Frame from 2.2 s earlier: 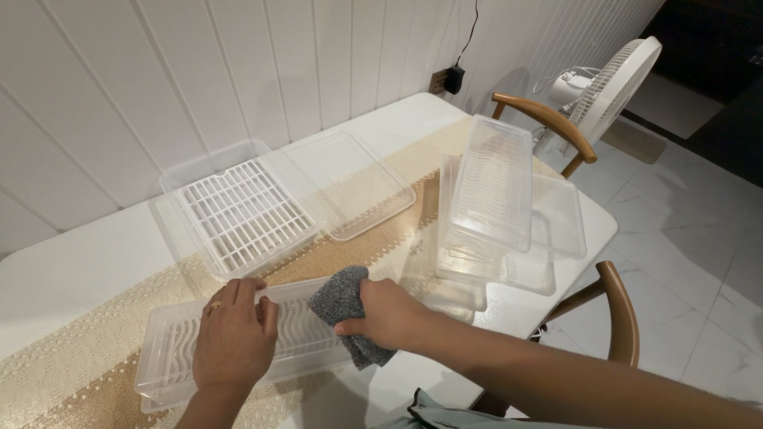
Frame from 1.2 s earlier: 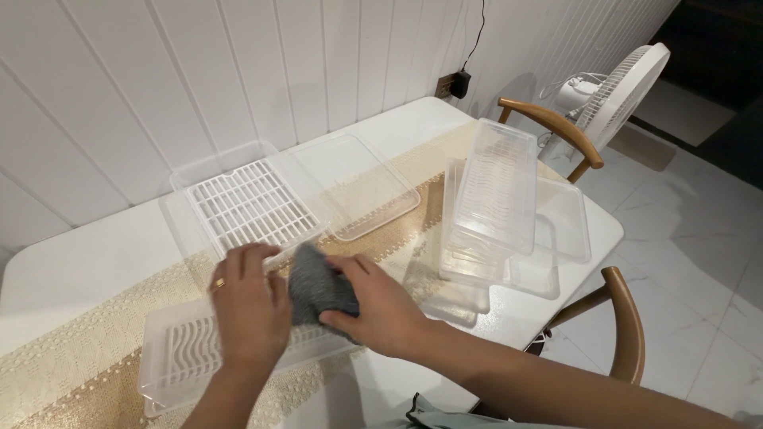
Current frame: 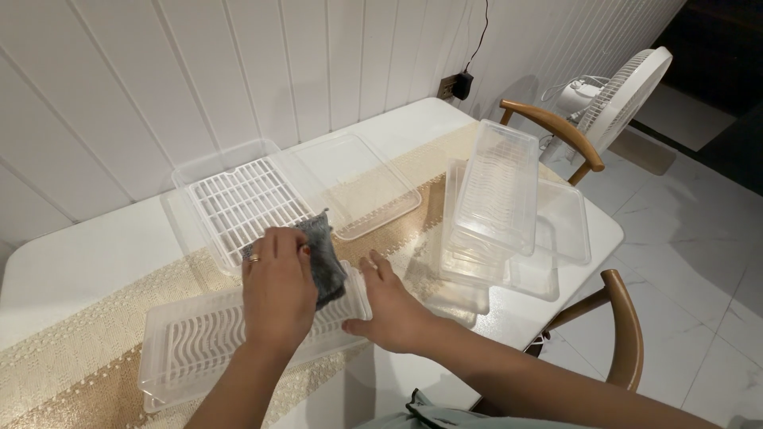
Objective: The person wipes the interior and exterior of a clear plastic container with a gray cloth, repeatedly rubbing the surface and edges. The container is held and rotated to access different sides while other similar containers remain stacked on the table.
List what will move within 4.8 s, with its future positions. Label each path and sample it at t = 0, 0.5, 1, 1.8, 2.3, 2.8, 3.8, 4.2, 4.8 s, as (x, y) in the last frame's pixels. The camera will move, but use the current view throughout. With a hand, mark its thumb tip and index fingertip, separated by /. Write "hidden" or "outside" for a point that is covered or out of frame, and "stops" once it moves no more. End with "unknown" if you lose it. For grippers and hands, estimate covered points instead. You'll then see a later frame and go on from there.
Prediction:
gray cloth: (312, 260) (295, 266) (282, 255) (219, 298) (181, 306) (189, 296) (158, 300) (141, 303) (239, 288)
left hand: (304, 253)/(301, 248) (326, 258)/(314, 247) (297, 242)/(279, 250) (269, 285)/(258, 277) (235, 291)/(223, 293) (200, 290)/(178, 299) (163, 310)/(154, 324) (146, 312)/(137, 316) (246, 303)/(239, 284)
right hand: (343, 336)/(365, 256) (340, 352)/(342, 252) (341, 354)/(339, 251) (341, 353)/(334, 265) (339, 354)/(334, 266) (339, 352)/(333, 263) (338, 356)/(332, 267) (339, 358)/(332, 268) (352, 367)/(357, 248)

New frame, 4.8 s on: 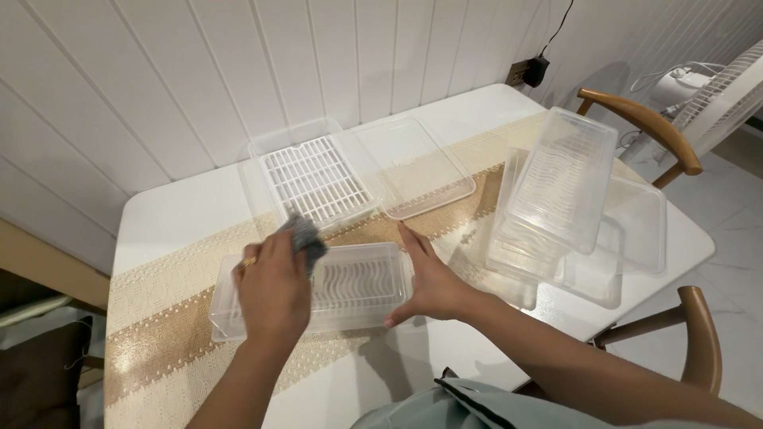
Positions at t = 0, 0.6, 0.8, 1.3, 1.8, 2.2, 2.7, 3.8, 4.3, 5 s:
gray cloth: (298, 242) (300, 231) (245, 210) (297, 255) (296, 250) (302, 243) (381, 235) (375, 236) (365, 227) (346, 241)
long clear plastic container with wavy insert and label: (312, 292) (306, 290) (295, 287) (298, 299) (292, 295) (302, 284) (312, 276) stops
left hand: (303, 256)/(298, 239) (299, 246)/(290, 229) (239, 228)/(228, 206) (315, 277)/(306, 245) (316, 282)/(308, 247) (322, 266)/(312, 238) (416, 258)/(414, 225) (409, 237)/(394, 230) (395, 229)/(384, 215) (387, 251)/(378, 228)
right hand: (389, 328)/(406, 221) (380, 315)/(395, 245) (375, 269)/(378, 272) (401, 260)/(400, 319) (391, 274)/(399, 282) (402, 271)/(404, 262) (414, 264)/(411, 267) stops

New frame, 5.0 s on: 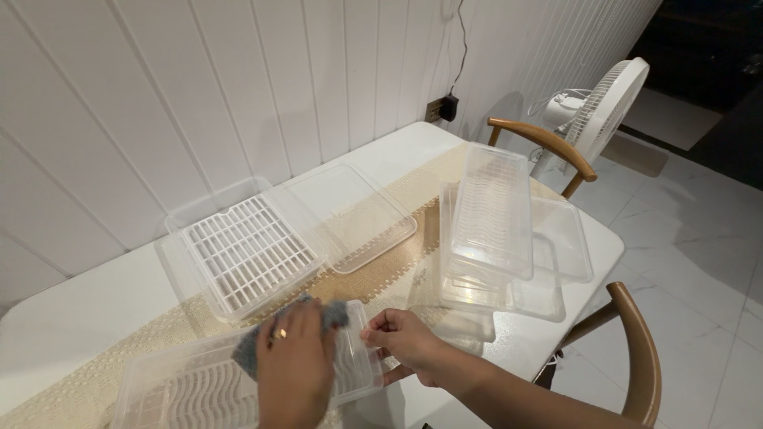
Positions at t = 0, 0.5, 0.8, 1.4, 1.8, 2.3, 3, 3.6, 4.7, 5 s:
gray cloth: (286, 331) (286, 349) (251, 365) (154, 351) (127, 359) (107, 388) (159, 326) (152, 318) (288, 345) (307, 387)
long clear plastic container with wavy insert and label: (250, 379) (250, 377) (251, 377) (248, 377) (253, 367) (252, 368) (252, 372) (249, 376) (239, 390) (241, 390)
left hand: (335, 331)/(321, 306) (330, 364)/(318, 314) (301, 374)/(280, 332) (170, 354)/(121, 355) (139, 350)/(121, 385) (129, 382)/(118, 389) (169, 321)/(138, 346) (160, 306)/(138, 335) (321, 338)/(308, 313) (351, 402)/(327, 351)

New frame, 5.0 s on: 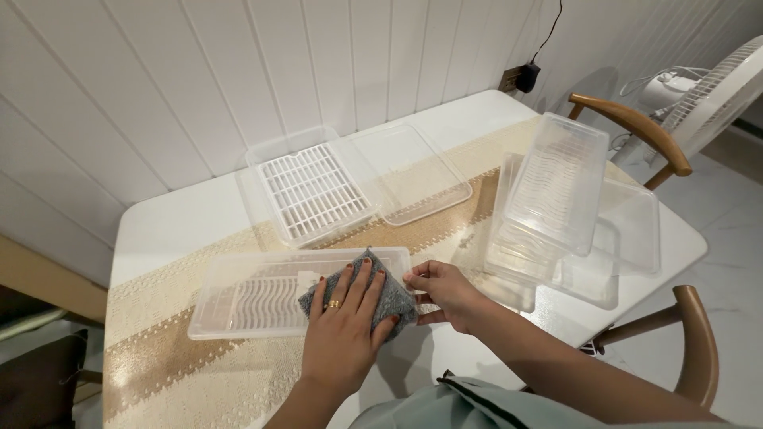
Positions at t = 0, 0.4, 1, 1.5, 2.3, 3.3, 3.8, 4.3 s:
gray cloth: (360, 296) (293, 274) (192, 307) (198, 268) (324, 299) (230, 301) (316, 280) (309, 257)
left hand: (394, 316)/(380, 271) (301, 295)/(296, 266) (197, 298)/(186, 322) (195, 258)/(180, 280) (325, 328)/(326, 296) (248, 330)/(245, 295) (357, 280)/(344, 251) (340, 223)/(335, 248)
right hand: (405, 274)/(410, 279) (404, 279)/(409, 282) (406, 274)/(413, 263) (383, 283)/(403, 291) (383, 280)/(412, 271) (378, 282)/(418, 265) (377, 281)/(402, 280) (379, 280)/(408, 273)

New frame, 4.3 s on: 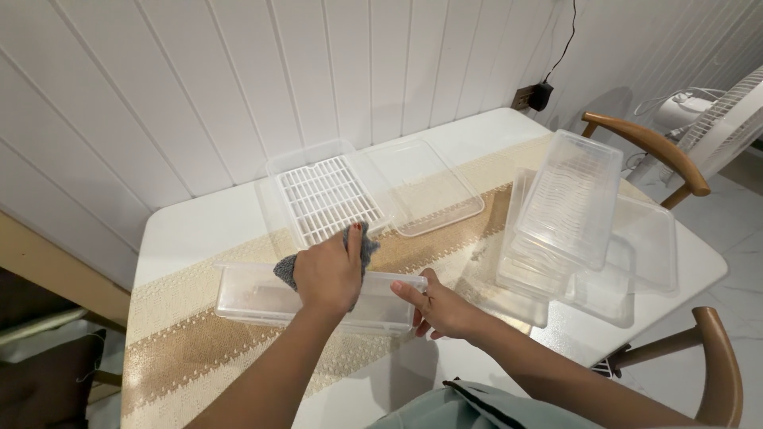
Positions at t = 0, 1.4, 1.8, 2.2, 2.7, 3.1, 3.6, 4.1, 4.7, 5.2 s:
gray cloth: (329, 259) (229, 260) (220, 284) (238, 269) (352, 293) (302, 265) (277, 243) (320, 258) (227, 269) (230, 304)
long clear plastic container with wavy insert and label: (320, 297) (328, 293) (321, 291) (326, 291) (317, 292) (321, 276) (322, 281) (323, 277) (332, 286) (331, 293)
left hand: (360, 227)/(354, 252) (215, 239)/(220, 268) (206, 268)/(216, 275) (236, 264)/(222, 273) (388, 314)/(362, 269) (331, 274)/(311, 237) (314, 225)/(305, 243) (358, 262)/(342, 238) (217, 258)/(215, 263) (278, 293)/(254, 268)
right hand: (396, 284)/(422, 280) (403, 279)/(439, 269) (404, 277)/(438, 266) (403, 277)/(437, 269) (402, 283)/(432, 274) (399, 278)/(431, 271) (395, 279)/(432, 271) (395, 281)/(423, 278) (400, 314)/(423, 279) (396, 327)/(425, 270)

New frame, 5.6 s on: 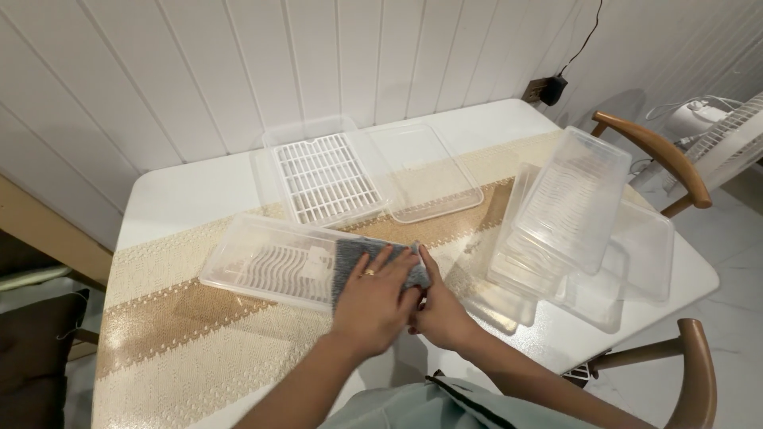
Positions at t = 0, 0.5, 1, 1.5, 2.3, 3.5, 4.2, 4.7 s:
gray cloth: (376, 271) (224, 241) (377, 260) (232, 235) (282, 230) (267, 238) stops
left hand: (411, 293)/(411, 258) (256, 233)/(238, 206) (410, 288)/(411, 250) (276, 226)/(258, 203) (327, 235)/(317, 215) (310, 253)/(300, 220) stops
right hand: (397, 314)/(424, 244) (386, 311)/(429, 248) (396, 316)/(427, 244) (388, 312)/(432, 250) (389, 310)/(433, 249) (553, 187)/(542, 180) outside outside

